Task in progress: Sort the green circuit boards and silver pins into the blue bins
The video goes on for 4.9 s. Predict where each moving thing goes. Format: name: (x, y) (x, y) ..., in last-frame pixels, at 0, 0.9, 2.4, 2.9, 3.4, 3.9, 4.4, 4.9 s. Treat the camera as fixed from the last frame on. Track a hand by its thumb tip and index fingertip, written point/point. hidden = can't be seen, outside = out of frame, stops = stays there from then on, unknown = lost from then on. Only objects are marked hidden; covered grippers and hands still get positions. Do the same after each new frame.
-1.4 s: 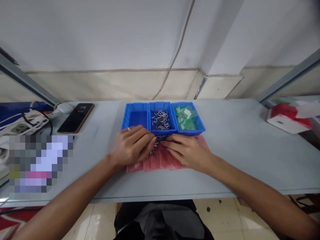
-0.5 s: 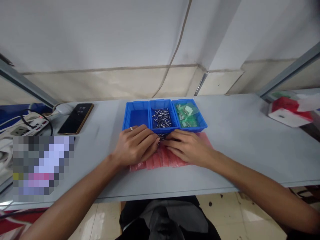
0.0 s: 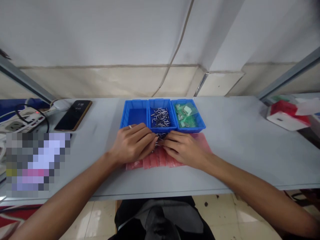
silver pin: hidden (166, 136) (165, 136) (163, 143) (162, 134) hidden hidden hidden
left hand: (155, 139)/(154, 139) (156, 139)/(156, 137) (161, 146)/(160, 138) (158, 143)/(162, 142) (156, 135)/(156, 134) (150, 132)/(153, 132) (148, 130)/(146, 133) (149, 132)/(146, 135)
right hand: (164, 146)/(160, 146) (170, 138)/(168, 137) (171, 137)/(167, 135) (165, 144)/(165, 134) (170, 138)/(169, 135) (179, 125)/(174, 118) (166, 145)/(159, 143) (166, 147)/(162, 146)

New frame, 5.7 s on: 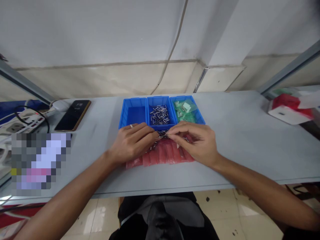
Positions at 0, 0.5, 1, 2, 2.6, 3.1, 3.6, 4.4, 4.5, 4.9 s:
left hand: (155, 140)/(157, 137) (151, 135)/(153, 129) (149, 133)/(154, 129) (153, 137)/(156, 133) (150, 134)/(152, 133) (153, 136)/(154, 135) (156, 139)/(156, 136) (153, 134)/(152, 134) stops
right hand: (171, 137)/(169, 136) (177, 125)/(171, 115) (169, 142)/(163, 140) (174, 131)/(171, 127) (171, 140)/(162, 135) (173, 134)/(162, 128) (170, 136)/(169, 133) (173, 132)/(165, 125) (170, 139)/(160, 137) (171, 138)/(159, 137)

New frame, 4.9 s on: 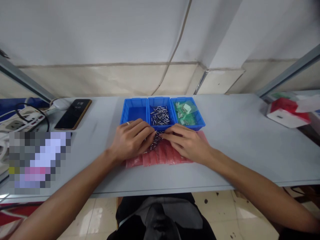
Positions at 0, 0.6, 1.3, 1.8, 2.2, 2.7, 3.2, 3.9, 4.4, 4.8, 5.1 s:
silver pin: (159, 135) (166, 134) (164, 140) (165, 136) hidden hidden hidden hidden hidden hidden hidden
silver pin: hidden hidden hidden hidden hidden hidden hidden hidden (163, 145) (167, 136) hidden
left hand: (153, 135)/(153, 134) (157, 138)/(157, 136) (157, 141)/(160, 140) (158, 140)/(158, 135) (152, 134)/(156, 129) (152, 134)/(156, 131) (152, 135)/(155, 131) (158, 140)/(160, 135) (159, 145)/(162, 143) (158, 142)/(156, 143) (153, 137)/(151, 142)
right hand: (171, 138)/(159, 137) (170, 137)/(166, 129) (168, 143)/(167, 135) (173, 135)/(171, 134) (172, 138)/(164, 136) (170, 142)/(162, 139) (173, 139)/(161, 136) (175, 131)/(168, 128) (164, 147)/(167, 144) (173, 136)/(169, 133) (180, 126)/(171, 118)

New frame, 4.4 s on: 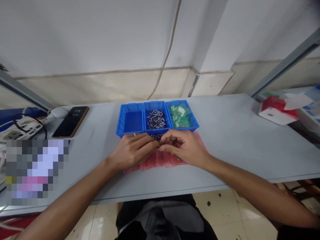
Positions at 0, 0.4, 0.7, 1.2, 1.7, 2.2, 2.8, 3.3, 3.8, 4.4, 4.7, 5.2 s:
silver pin: (158, 147) (160, 138) hidden hidden hidden hidden hidden hidden hidden hidden hidden hidden
silver pin: hidden hidden hidden hidden hidden hidden hidden hidden hidden (157, 137) (161, 141) (159, 146)
left hand: (154, 147)/(157, 146) (153, 144)/(152, 146) (148, 140)/(147, 145) (150, 140)/(143, 147) (151, 141)/(152, 140) (154, 142)/(153, 141) (146, 138)/(145, 140) (145, 136)/(143, 141) (145, 136)/(141, 141) (152, 143)/(154, 138) (155, 147)/(154, 146) (155, 147)/(156, 145)
right hand: (159, 149)/(162, 146) (167, 138)/(163, 135) (173, 128)/(165, 121) (164, 142)/(156, 139) (166, 141)/(156, 139) (165, 139)/(162, 136) (173, 127)/(167, 115) (160, 148)/(152, 147) (158, 150)/(153, 150) (164, 140)/(158, 137) (165, 138)/(163, 138) (160, 147)/(162, 140)

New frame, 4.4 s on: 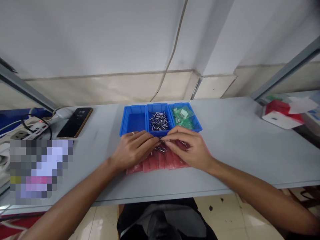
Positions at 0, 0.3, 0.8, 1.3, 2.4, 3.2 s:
silver pin: (161, 140) (165, 144) (162, 149) (164, 146) hidden hidden
left hand: (156, 145)/(158, 141) (158, 150)/(157, 149) (158, 149)/(159, 148) (156, 149)/(155, 148) (153, 141)/(147, 147) (157, 144)/(157, 142)
right hand: (168, 143)/(161, 140) (169, 141)/(167, 141) (164, 150)/(165, 143) (167, 143)/(167, 143) (163, 150)/(156, 150) (169, 140)/(163, 140)

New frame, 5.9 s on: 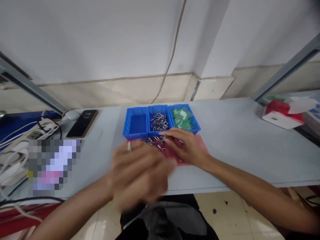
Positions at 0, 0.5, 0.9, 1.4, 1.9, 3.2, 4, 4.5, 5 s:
left hand: (158, 154)/(162, 152) (155, 144)/(161, 138) (158, 144)/(159, 140) (157, 141)/(157, 138) (143, 129)/(145, 126) (156, 141)/(157, 137) (146, 132)/(147, 132) (148, 134)/(148, 133) (150, 135)/(150, 135)
right hand: (167, 139)/(159, 135) (165, 139)/(163, 137) (167, 138)/(168, 135) (167, 138)/(165, 136) (166, 143)/(159, 137) (168, 136)/(167, 134) (163, 154)/(154, 154) (162, 151)/(155, 151) (163, 150)/(155, 150)

